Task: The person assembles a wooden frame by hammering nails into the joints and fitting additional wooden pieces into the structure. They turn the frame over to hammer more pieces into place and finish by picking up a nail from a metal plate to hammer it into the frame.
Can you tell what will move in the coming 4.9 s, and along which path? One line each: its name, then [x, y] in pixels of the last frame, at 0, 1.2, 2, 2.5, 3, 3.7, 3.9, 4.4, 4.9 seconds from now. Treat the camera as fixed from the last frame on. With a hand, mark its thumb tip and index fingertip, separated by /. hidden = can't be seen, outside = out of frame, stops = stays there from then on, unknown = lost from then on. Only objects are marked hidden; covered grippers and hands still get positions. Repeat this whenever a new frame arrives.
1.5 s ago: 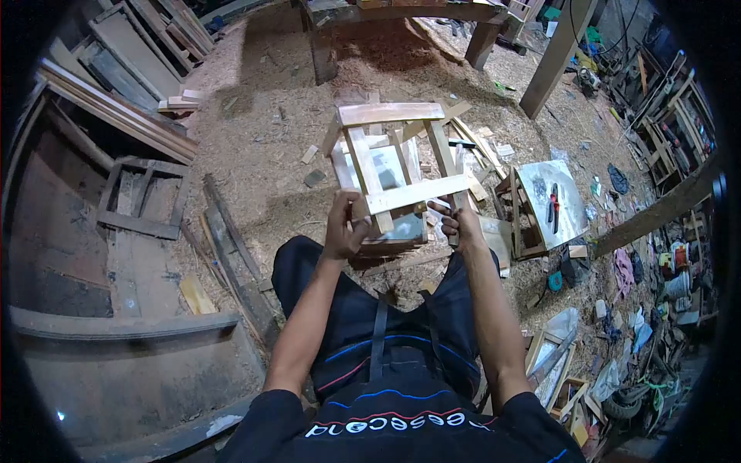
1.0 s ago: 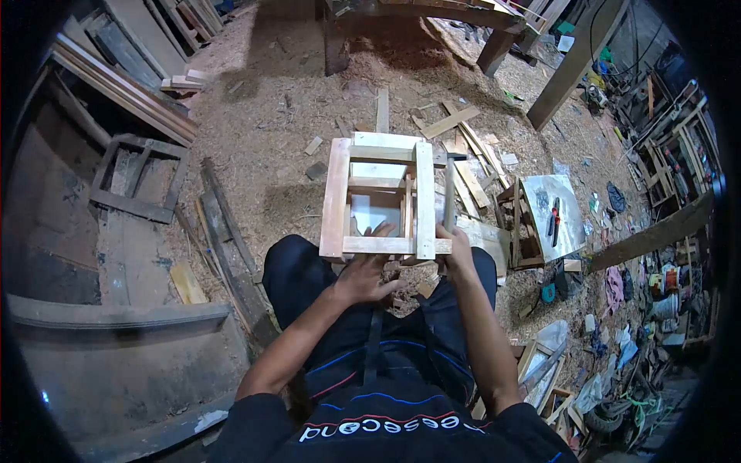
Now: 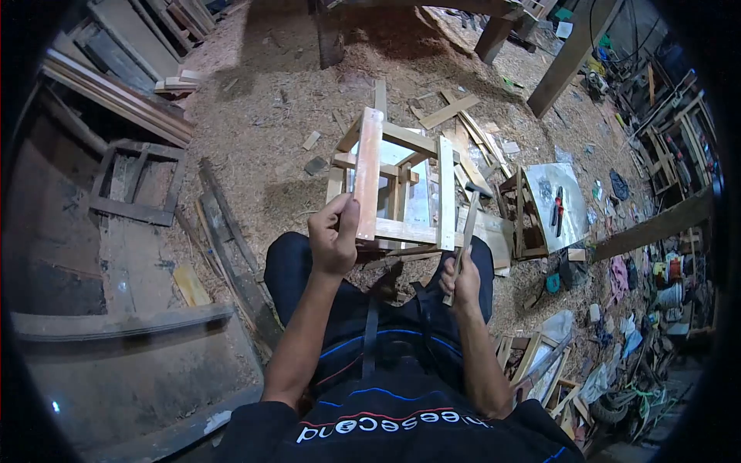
wooden stool frame: [394, 185] [409, 188] [407, 190] [400, 184] [407, 187] [414, 192] [416, 191] [419, 190] [433, 182]
wooden-handled hammer: [465, 237] [430, 216] [431, 213] [439, 212] [442, 207] [438, 217] [443, 219] [448, 216] [460, 208]
left hand: [356, 201]/[366, 210] [388, 225]/[392, 205] [385, 224]/[399, 208] [369, 203]/[387, 196] [372, 198]/[390, 199] [404, 226]/[408, 211] [399, 221]/[408, 211] [420, 219]/[411, 213] [515, 253]/[468, 224]
right hand: [471, 246]/[448, 251] [442, 250]/[430, 258] [442, 248]/[433, 256] [457, 260]/[462, 240] [463, 248]/[464, 226] [450, 254]/[441, 261] [456, 251]/[446, 255] [456, 250]/[448, 261] [469, 270]/[464, 271]

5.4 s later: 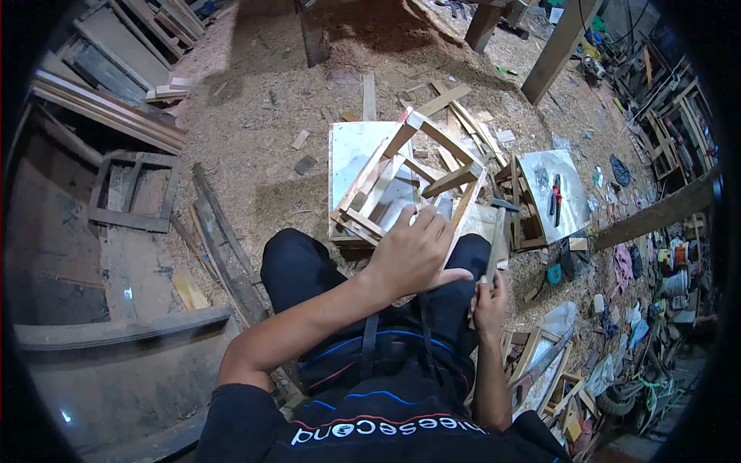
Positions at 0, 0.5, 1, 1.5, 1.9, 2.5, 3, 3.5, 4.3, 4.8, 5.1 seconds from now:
wooden stool frame: [408, 188] [401, 191] [377, 165] [373, 163] stops
wooden-handled hammer: [496, 249] [494, 237] [486, 228] [443, 263] [401, 223] [400, 200] [397, 200] [396, 214] [393, 211] [397, 204] [396, 203]
left hand: [466, 279]/[443, 230] [386, 229]/[359, 225] [324, 173]/[322, 183] [285, 166]/[287, 145] [343, 173]/[319, 140] [350, 173]/[339, 150] [349, 175]/[333, 148] [353, 181]/[342, 156] [351, 176]/[348, 159] [350, 176]/[345, 156] [351, 183]/[345, 156]
right hand: [484, 277]/[485, 269] [481, 266]/[479, 261] [478, 263]/[477, 259] [436, 310]/[444, 295] [412, 277]/[416, 249] [408, 253]/[415, 226] [406, 255]/[411, 226] [401, 258]/[397, 246] [395, 251]/[389, 235] [405, 226]/[395, 224] [410, 229]/[390, 220]

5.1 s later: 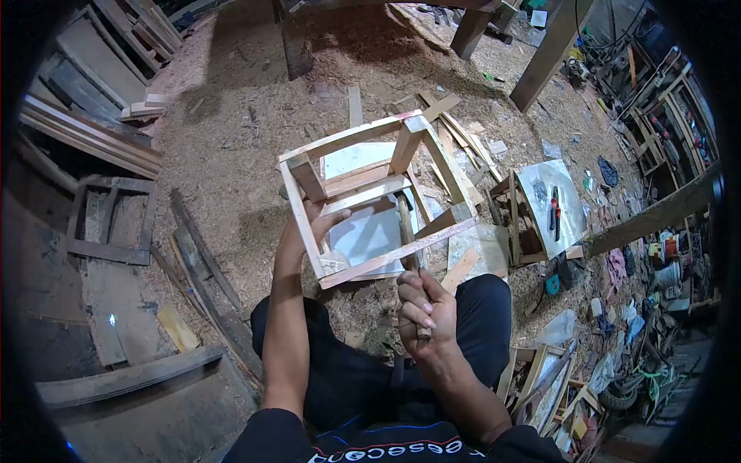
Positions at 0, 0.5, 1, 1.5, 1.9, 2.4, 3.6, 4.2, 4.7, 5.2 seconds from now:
wooden stool frame: [374, 196] [370, 196] [351, 195] [386, 195] [381, 194] [379, 196] [379, 196] [380, 196] stops
wooden-handled hammer: [410, 247] [405, 248] [405, 240] [408, 266] [403, 295] [362, 254] [451, 318] [473, 295] [474, 287] [464, 291]
left hand: [352, 220]/[342, 186] [346, 213]/[328, 183] [343, 214]/[327, 184] [351, 218]/[337, 187] [324, 218]/[305, 198] [290, 205]/[319, 205] [323, 207]/[315, 199] [328, 204]/[330, 201] [330, 209]/[335, 206] [326, 201]/[337, 202]
right hand: [426, 275]/[404, 268] [425, 272]/[401, 261] [428, 269]/[421, 274] [436, 291]/[421, 278] [415, 362]/[413, 329] [398, 320]/[394, 285] [452, 360]/[454, 354] [464, 342]/[459, 340] [463, 319]/[457, 324] [453, 320]/[453, 328]

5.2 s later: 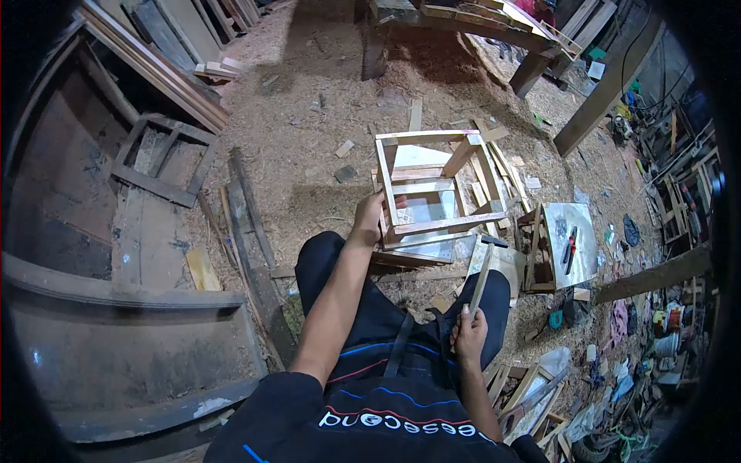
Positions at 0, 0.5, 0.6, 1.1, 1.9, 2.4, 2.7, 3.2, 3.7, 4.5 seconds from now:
wooden-handled hammer: [480, 284] [473, 283] [474, 283] [471, 282] [435, 251] [419, 229] [429, 217] [422, 214] stops
right hand: [467, 307]/[464, 315] [458, 310]/[455, 314] [458, 310]/[457, 315] [456, 310]/[454, 313] [436, 301]/[442, 281] [428, 277]/[433, 252] [432, 271]/[441, 246] stops

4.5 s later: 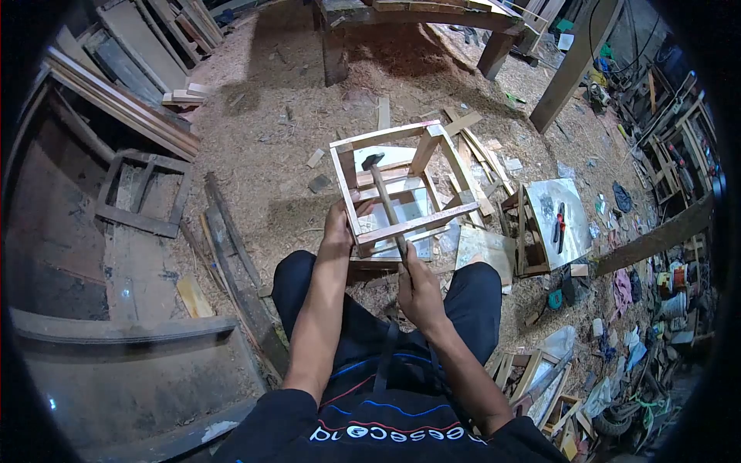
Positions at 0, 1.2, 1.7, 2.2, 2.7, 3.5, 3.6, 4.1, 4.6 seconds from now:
wooden-handled hammer: [390, 213] [393, 218] [400, 223] [415, 265] [414, 243] [410, 248] [409, 245] [411, 236] [422, 216]
right hand: [403, 274]/[410, 242] [409, 275]/[415, 247] [410, 274]/[417, 250] [422, 307]/[416, 293] [429, 261]/[432, 273] [414, 290]/[416, 272] [412, 294]/[419, 272] [421, 282]/[426, 257] [431, 263]/[437, 238]

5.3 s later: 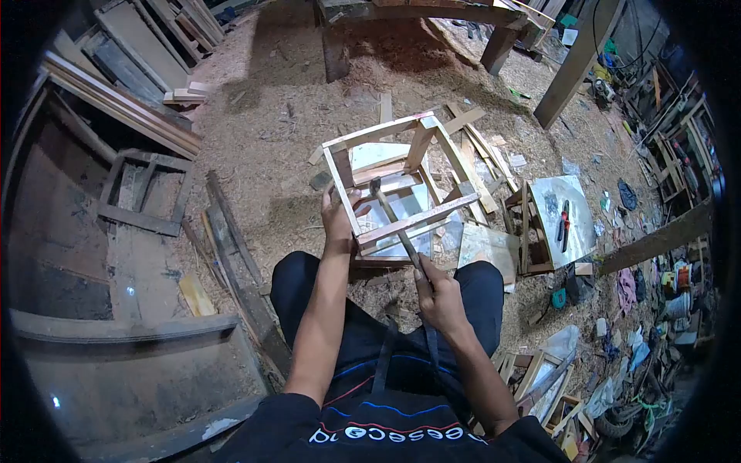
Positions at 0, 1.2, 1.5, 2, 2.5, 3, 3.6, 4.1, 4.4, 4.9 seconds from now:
wooden-handled hammer: [401, 233] [418, 238] [415, 234] [425, 269] [465, 297] [495, 253] hidden hidden hidden hidden
left hand: [356, 192]/[345, 182] [374, 189]/[357, 172] [368, 183]/[355, 175] [345, 197]/[341, 199] [354, 191]/[368, 186] [361, 188]/[373, 186] [361, 195]/[372, 190] [355, 191]/[369, 185] [362, 194]/[371, 188] [363, 194]/[372, 188]
right hand: [421, 273]/[422, 254] [427, 275]/[419, 263] [422, 268]/[427, 246] [426, 316]/[424, 309] [446, 334]/[446, 341] [474, 278]/[472, 288] [443, 191]/[433, 187] stops

